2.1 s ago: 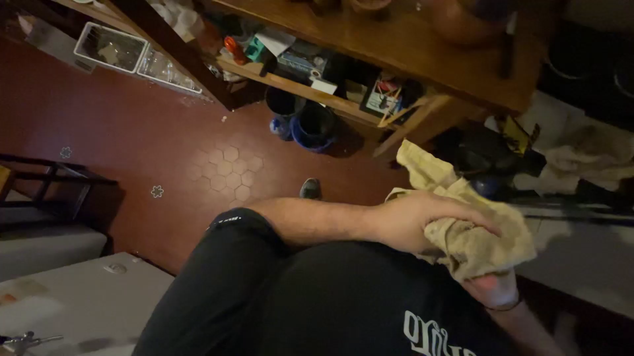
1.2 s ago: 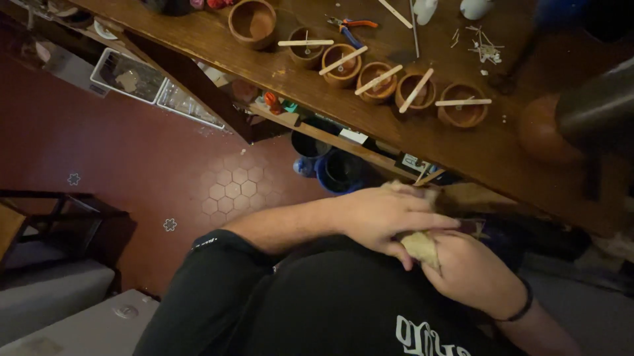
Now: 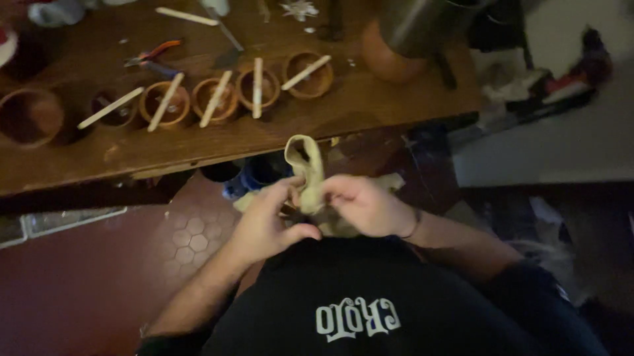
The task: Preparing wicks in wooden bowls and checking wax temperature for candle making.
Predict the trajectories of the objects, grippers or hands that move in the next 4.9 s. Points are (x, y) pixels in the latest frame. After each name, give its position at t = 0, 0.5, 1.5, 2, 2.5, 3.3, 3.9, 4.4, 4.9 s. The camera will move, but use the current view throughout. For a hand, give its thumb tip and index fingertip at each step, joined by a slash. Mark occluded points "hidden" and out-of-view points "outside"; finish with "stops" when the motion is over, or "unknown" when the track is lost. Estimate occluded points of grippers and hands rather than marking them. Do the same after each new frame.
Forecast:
yellow cloth rag: (309, 183) (325, 175) (410, 142) (376, 105) (369, 97) (370, 90) (342, 97) stops
left hand: (326, 234)/(299, 204) (306, 163)/(297, 135) (403, 177)/(374, 135) (258, 217)/(255, 204) (172, 234)/(175, 223) (186, 257)/(190, 250) (170, 247)/(174, 240) (73, 228)/(77, 222) (29, 202)/(44, 198)
right hand: (335, 201)/(313, 194) (345, 229)/(326, 198) (418, 154)/(435, 113) (370, 133)/(365, 122) (354, 103)/(349, 92) (350, 103)/(348, 87) (299, 18)/(302, 18) (308, 0)/(305, 6) (248, 2)/(244, 1)

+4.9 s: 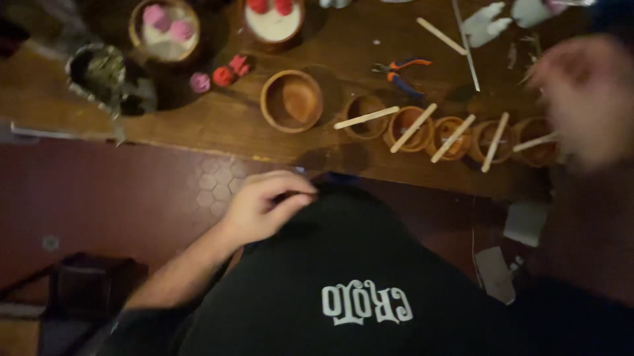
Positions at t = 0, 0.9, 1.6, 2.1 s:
short white wick piece: hidden (366, 207) (291, 105) (303, 109)
left hand: (310, 199)/(314, 195) (337, 219)/(337, 223) (235, 165)/(232, 164) (239, 170)/(232, 167)
right hand: (546, 64)/(546, 63) (370, 202)/(378, 203) (306, 106)/(299, 86) (305, 114)/(315, 77)

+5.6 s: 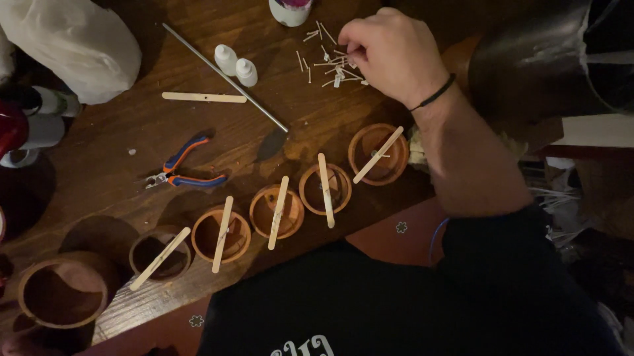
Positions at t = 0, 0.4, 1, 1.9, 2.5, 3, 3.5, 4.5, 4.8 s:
white candle wick: hidden hidden (195, 339) outside (26, 348) (54, 315) (61, 296) outside outside
left hand: (34, 291)/(27, 285) (16, 331)/(48, 318) outside/(163, 332) outside outside outside/(71, 355) outside/(74, 352) outside outside
right hand: (356, 50)/(345, 44) (345, 47)/(343, 38) (218, 326)/(209, 329) outside (29, 351)/(38, 350) (58, 314)/(69, 320) (63, 298)/(81, 298) outside outside

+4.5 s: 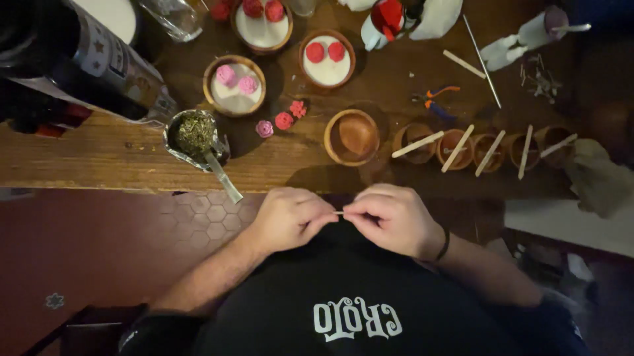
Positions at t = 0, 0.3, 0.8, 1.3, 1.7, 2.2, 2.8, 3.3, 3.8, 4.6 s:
white candle wick: (339, 213) (378, 216) (428, 222) (416, 237) hidden hidden hidden (120, 239) (124, 242) (373, 241)
left hand: (338, 217)/(332, 215) (368, 222)/(364, 219) (430, 225)/(425, 225) (424, 244)/(422, 241) (274, 247)/(276, 245) (141, 249)/(144, 251) (115, 244)/(118, 246) (115, 243)/(118, 246) (123, 244)/(125, 244) (373, 254)/(368, 248)
right hand: (349, 214)/(347, 212) (391, 216)/(390, 214) (428, 222)/(429, 221) (414, 229)/(414, 231) (328, 148)/(320, 145) (209, 42)/(187, 30) (174, 9)/(183, 21) (176, 20)/(191, 28) (195, 17)/(204, 26) (395, 239)/(393, 232)

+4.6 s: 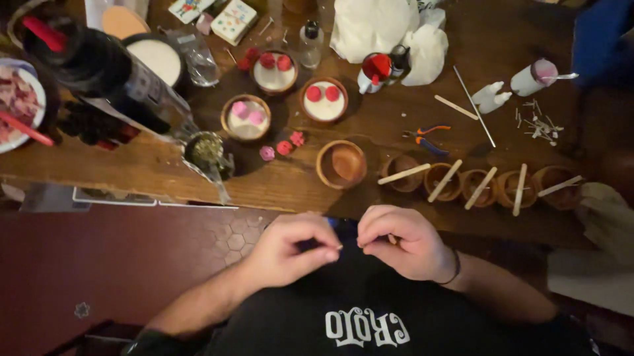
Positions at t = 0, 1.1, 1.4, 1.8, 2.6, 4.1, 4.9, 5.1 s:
white candle wick: (340, 247) (365, 214) (363, 210) (359, 213) (353, 216) (336, 166) (339, 170) (339, 170)
small metal wick tab: hidden (369, 210) (359, 213) (355, 222) (351, 227) (335, 187) stops
orange and blue pliers: (426, 138) (426, 138) (426, 138) (426, 138) (426, 138) (376, 189) (366, 196) (366, 199)
left hand: (337, 257)/(336, 255) (371, 223)/(362, 207) (367, 223)/(365, 205) (360, 227)/(353, 221) (355, 228)/(366, 218) (340, 186)/(351, 169) (340, 195)/(352, 179) (340, 195)/(352, 181)
right hand: (361, 247)/(360, 241) (369, 212)/(370, 203) (369, 198)/(368, 199) (368, 196)/(367, 196) (357, 199)/(356, 196) (374, 194)/(366, 180) (363, 200)/(360, 191) (362, 203)/(364, 197)

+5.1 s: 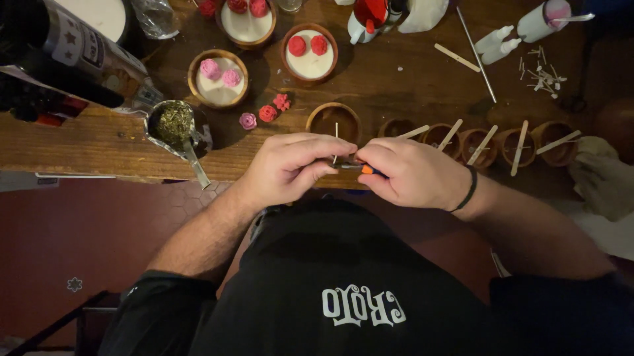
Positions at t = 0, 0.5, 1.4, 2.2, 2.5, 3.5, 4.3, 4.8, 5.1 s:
white candle wick: (336, 139) (333, 144) (360, 202) (365, 213) (345, 205) (318, 197) (336, 205) (319, 169) (335, 166)
small metal wick tab: (334, 164) (330, 169) hidden hidden (333, 207) (318, 197) (336, 205) (318, 169) (335, 165)
orange and blue pliers: (365, 168) (368, 170) hidden (411, 92) stops
glue bottle with black nozzle: (393, 12) (393, 12) (393, 12) (393, 12) (393, 12) (402, 35) (342, 178) (328, 144) (341, 141)
left hand: (338, 168)/(351, 151) (336, 170)/(349, 152) (343, 227)/(354, 231) (350, 229)/(362, 233) (343, 223)/(356, 191) (326, 201)/(335, 194) (346, 213)/(347, 212) (334, 184)/(345, 183) (351, 177)/(358, 172)
right hand: (359, 172)/(361, 164) (365, 174)/(362, 165) (387, 126)/(383, 102) (367, 205)/(373, 203) (355, 199)/(355, 204) (419, 13)/(426, 29) (378, 146)/(371, 143) (365, 139)/(362, 133) (344, 168)/(350, 143)

